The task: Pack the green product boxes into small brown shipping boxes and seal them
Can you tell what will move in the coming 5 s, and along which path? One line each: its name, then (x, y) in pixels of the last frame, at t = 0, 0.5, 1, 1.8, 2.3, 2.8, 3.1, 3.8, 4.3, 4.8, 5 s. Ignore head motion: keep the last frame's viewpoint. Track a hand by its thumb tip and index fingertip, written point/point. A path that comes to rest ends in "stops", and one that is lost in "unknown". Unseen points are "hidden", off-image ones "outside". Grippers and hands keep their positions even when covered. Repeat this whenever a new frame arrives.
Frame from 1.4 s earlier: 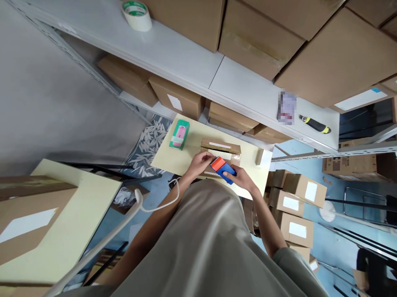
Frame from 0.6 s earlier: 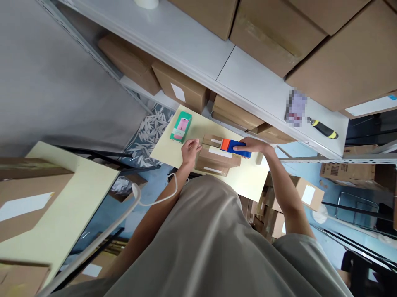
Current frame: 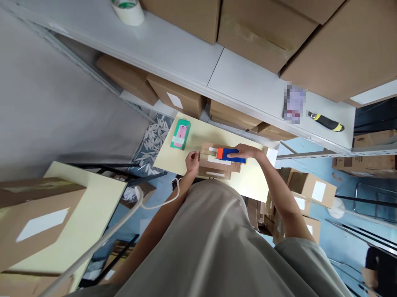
orange and blue tape dispenser: (230, 155) (230, 156) (240, 160) (261, 166) (256, 165) (249, 172) (249, 170) (249, 165) (256, 156) (258, 92) (252, 84)
small brown shipping box: (218, 161) (225, 165) (227, 167) (227, 165) (228, 164) (227, 164) (226, 165) (224, 164) (224, 165) (226, 172) (226, 172)
left hand: (198, 149)/(197, 153) (206, 145)/(205, 137) (215, 151)/(217, 143) (217, 153)/(218, 143) (216, 153)/(217, 143) (216, 153)/(217, 143) (216, 153)/(216, 143) (217, 153)/(217, 144) (216, 154)/(217, 146) (250, 131)/(259, 109) (244, 131)/(250, 110)
right hand: (225, 158)/(238, 158) (226, 160)/(237, 161) (236, 164)/(244, 166) (253, 172)/(264, 171) (250, 168)/(256, 166) (246, 173)/(251, 176) (246, 172)/(250, 175) (247, 167)/(251, 169) (253, 160)/(258, 160) (255, 99)/(262, 98) (246, 89)/(255, 88)

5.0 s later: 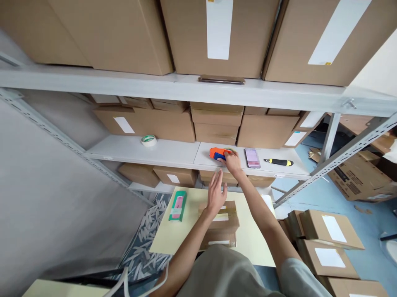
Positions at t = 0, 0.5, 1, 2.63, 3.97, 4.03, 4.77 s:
small brown shipping box: (220, 223) (216, 219) (218, 219) (219, 214) (219, 208) (219, 207) (207, 227)
left hand: (224, 183)/(222, 169) (200, 216)/(196, 211) (206, 215)/(205, 218) (206, 225)/(205, 219) (195, 209)/(196, 200) (195, 208)/(196, 201) (189, 229)/(186, 217)
right hand: (218, 158)/(224, 155) (222, 205)/(233, 194) (234, 212)/(236, 209) (238, 216)/(237, 216) (246, 213)/(243, 209) (246, 214)/(243, 209) (227, 225)/(231, 213)

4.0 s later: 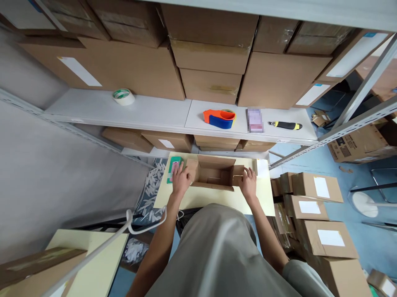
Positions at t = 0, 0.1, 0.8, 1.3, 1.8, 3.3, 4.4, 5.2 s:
small brown shipping box: (215, 173) (215, 173) (203, 190) (104, 286) outside outside outside outside
left hand: (190, 174)/(191, 166) (191, 173)/(191, 167) (186, 191)/(181, 181) outside outside outside outside outside
right hand: (241, 177)/(238, 174) (242, 178)/(238, 173) (222, 188)/(227, 177) (132, 243)/(128, 227) outside/(72, 279) outside outside outside

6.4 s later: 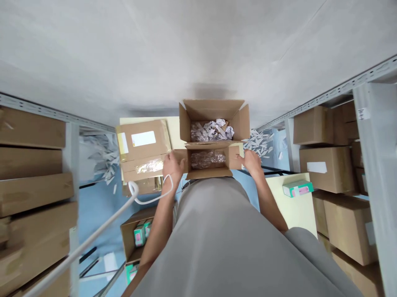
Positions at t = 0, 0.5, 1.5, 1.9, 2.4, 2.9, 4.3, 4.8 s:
small brown shipping box: (208, 160) (215, 167) (305, 235) (318, 241) (327, 246) (335, 253) (323, 244) (321, 241)
green product box: (298, 189) (298, 189) (298, 189) (298, 189) hidden hidden (312, 233) (308, 230)
clear plastic cushioning: (207, 159) (215, 165) (311, 235) (322, 243) (324, 243) (324, 243) hidden hidden
left hand: (182, 160)/(175, 151) (186, 163)/(185, 159) (292, 204)/(294, 202) (307, 206)/(307, 203) unknown
right hand: (237, 156)/(242, 156) (241, 165)/(242, 172) (318, 254)/(305, 254) (328, 262)/(314, 261) (344, 276)/(326, 269) (347, 280)/(330, 272) (322, 258)/(326, 258) (327, 263)/(314, 258)

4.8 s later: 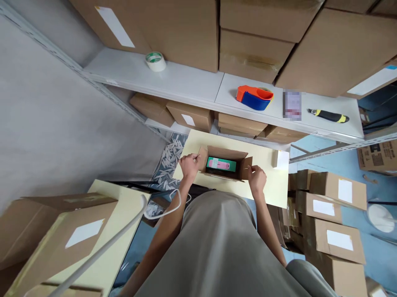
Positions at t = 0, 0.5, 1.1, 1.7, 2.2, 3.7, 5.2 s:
small brown shipping box: (223, 164) (193, 171) (87, 243) (70, 270) outside (48, 292) (44, 290)
green product box: (221, 165) (193, 170) (105, 232) (94, 251) stops
left hand: (199, 156)/(199, 158) (165, 174)/(166, 176) (65, 272)/(74, 269) outside outside outside outside
right hand: (249, 164)/(248, 170) (219, 160)/(224, 166) (108, 209)/(123, 208) (54, 239)/(73, 232) (56, 264)/(58, 256) unknown

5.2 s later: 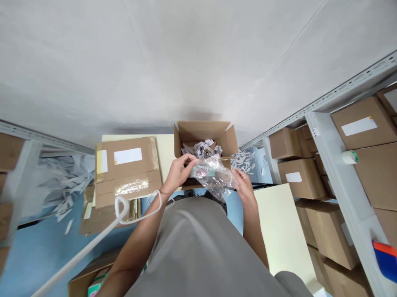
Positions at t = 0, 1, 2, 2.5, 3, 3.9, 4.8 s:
small brown shipping box: (205, 176) (205, 176) (205, 176) (205, 176) (203, 174) (218, 184) (311, 247)
green product box: (208, 172) (208, 172) (208, 172) (208, 172) (205, 172) (214, 181) (289, 233)
clear plastic cushioning: (214, 176) (208, 180) (202, 174) (201, 174) (203, 173) (213, 183) (293, 235)
left hand: (200, 160)/(198, 164) (198, 167)/(196, 176) (189, 175)/(193, 171) (193, 184)/(198, 172) (196, 178)/(200, 173) (192, 179)/(191, 181) (288, 213)/(284, 212)
right hand: (230, 170)/(229, 173) (227, 173)/(229, 166) (218, 172)/(216, 169) (206, 177)/(203, 178) (225, 171)/(227, 169) (240, 185)/(238, 188) (312, 264)/(302, 264)

